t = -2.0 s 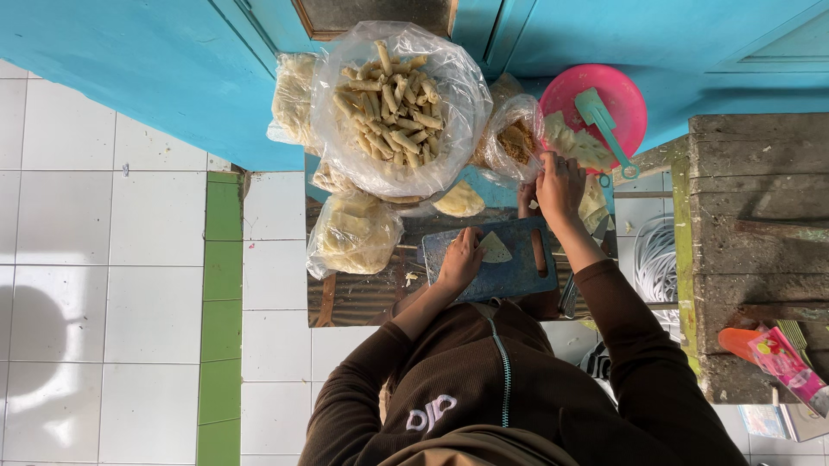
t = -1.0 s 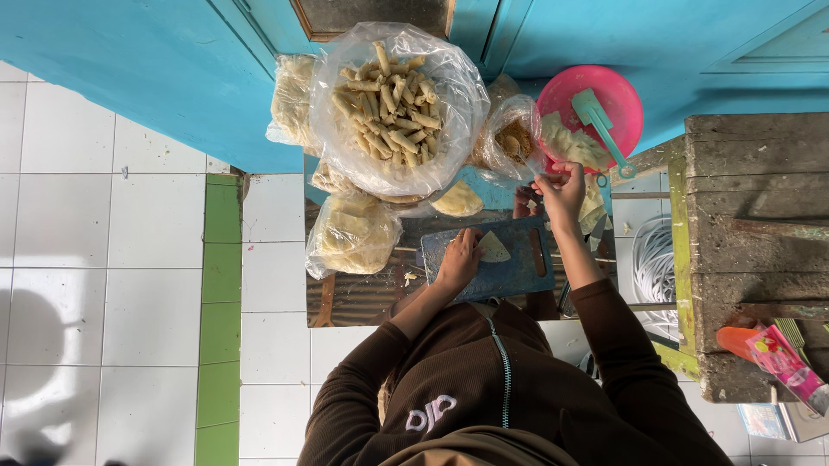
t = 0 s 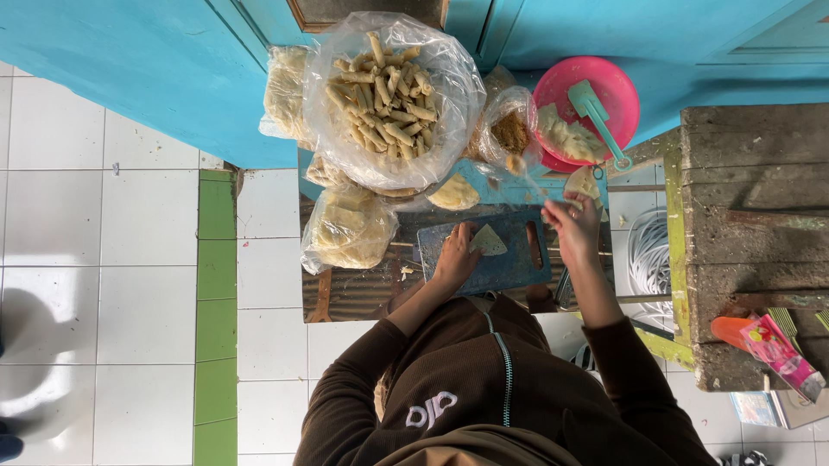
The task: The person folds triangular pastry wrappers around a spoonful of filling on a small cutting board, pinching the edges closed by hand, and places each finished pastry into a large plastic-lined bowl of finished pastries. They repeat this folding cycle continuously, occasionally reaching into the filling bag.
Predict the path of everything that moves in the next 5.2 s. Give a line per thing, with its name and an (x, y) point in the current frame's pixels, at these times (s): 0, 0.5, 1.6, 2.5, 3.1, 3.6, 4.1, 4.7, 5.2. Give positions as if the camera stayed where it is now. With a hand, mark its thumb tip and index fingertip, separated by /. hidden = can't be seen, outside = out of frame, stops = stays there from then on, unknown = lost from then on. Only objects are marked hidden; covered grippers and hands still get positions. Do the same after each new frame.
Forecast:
small plastic spoon: (528, 180) (504, 251) (518, 148) stops
left hand: (482, 250)/(473, 227) (483, 250)/(471, 226) (475, 248)/(471, 229) (475, 248)/(476, 244) (479, 244)/(477, 240) (478, 239)/(471, 239) (477, 245)/(476, 240) (479, 239)/(477, 235) (479, 233)/(473, 232)
right hand: (551, 203)/(566, 194) (533, 266)/(545, 253) (528, 164)/(540, 156) (487, 258)/(494, 243) (492, 244)/(493, 239) (488, 243)/(498, 243) (497, 248)/(494, 242) (499, 243)/(496, 237) (492, 234)/(493, 232)

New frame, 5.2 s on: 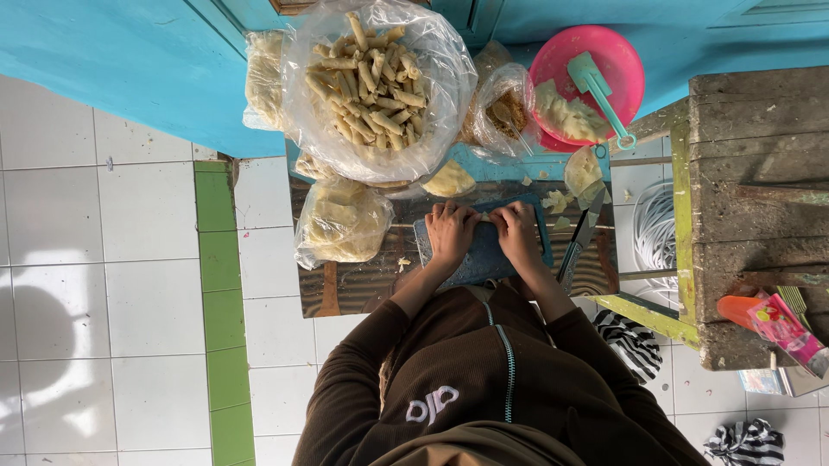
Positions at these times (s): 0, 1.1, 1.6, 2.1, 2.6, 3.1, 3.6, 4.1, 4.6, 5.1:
triangular pastry wrapper: (484, 216) (497, 138) hidden hidden hidden hidden hidden hidden hidden hidden
triangular pastry wrapper: hidden (455, 180) (454, 178) (451, 184) (502, 201) (492, 224) stops
left hand: (479, 216)/(474, 215) (436, 190)/(426, 178) (439, 188)/(433, 182) (450, 191)/(437, 186) (451, 201)/(435, 188) (488, 225)/(480, 220) (490, 224)/(481, 220) (488, 224)/(480, 220) (483, 221)/(471, 207) (477, 223)/(468, 206)
right hand: (493, 216)/(494, 214) (505, 154)/(512, 140) (456, 189)/(457, 178) (460, 177)/(458, 174) (511, 221)/(510, 214) (573, 181)/(579, 162) (560, 140)/(564, 101) (555, 139)/(563, 115) (509, 209)/(497, 198) (516, 224)/(491, 203)

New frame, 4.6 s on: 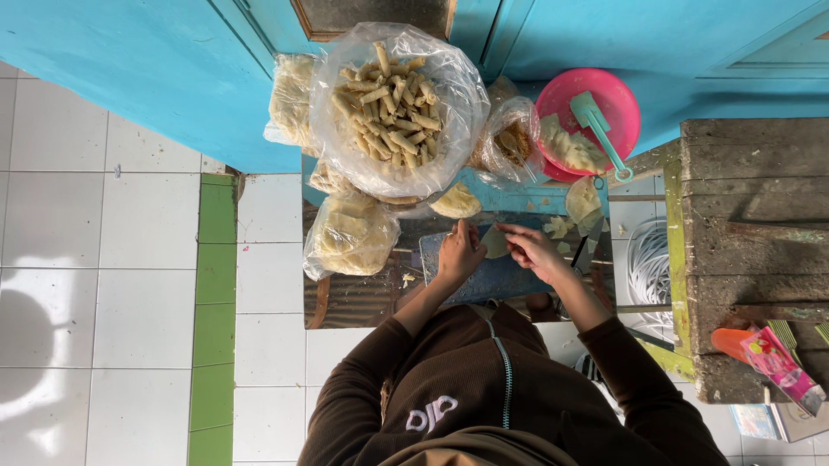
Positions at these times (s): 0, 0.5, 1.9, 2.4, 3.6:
small plastic spoon: hidden hidden (515, 154) (521, 156) (515, 236)
right hand: (509, 235)/(497, 224) (515, 250)/(491, 229) (526, 232)/(516, 229) (526, 171)/(534, 164) (533, 261)/(531, 250)

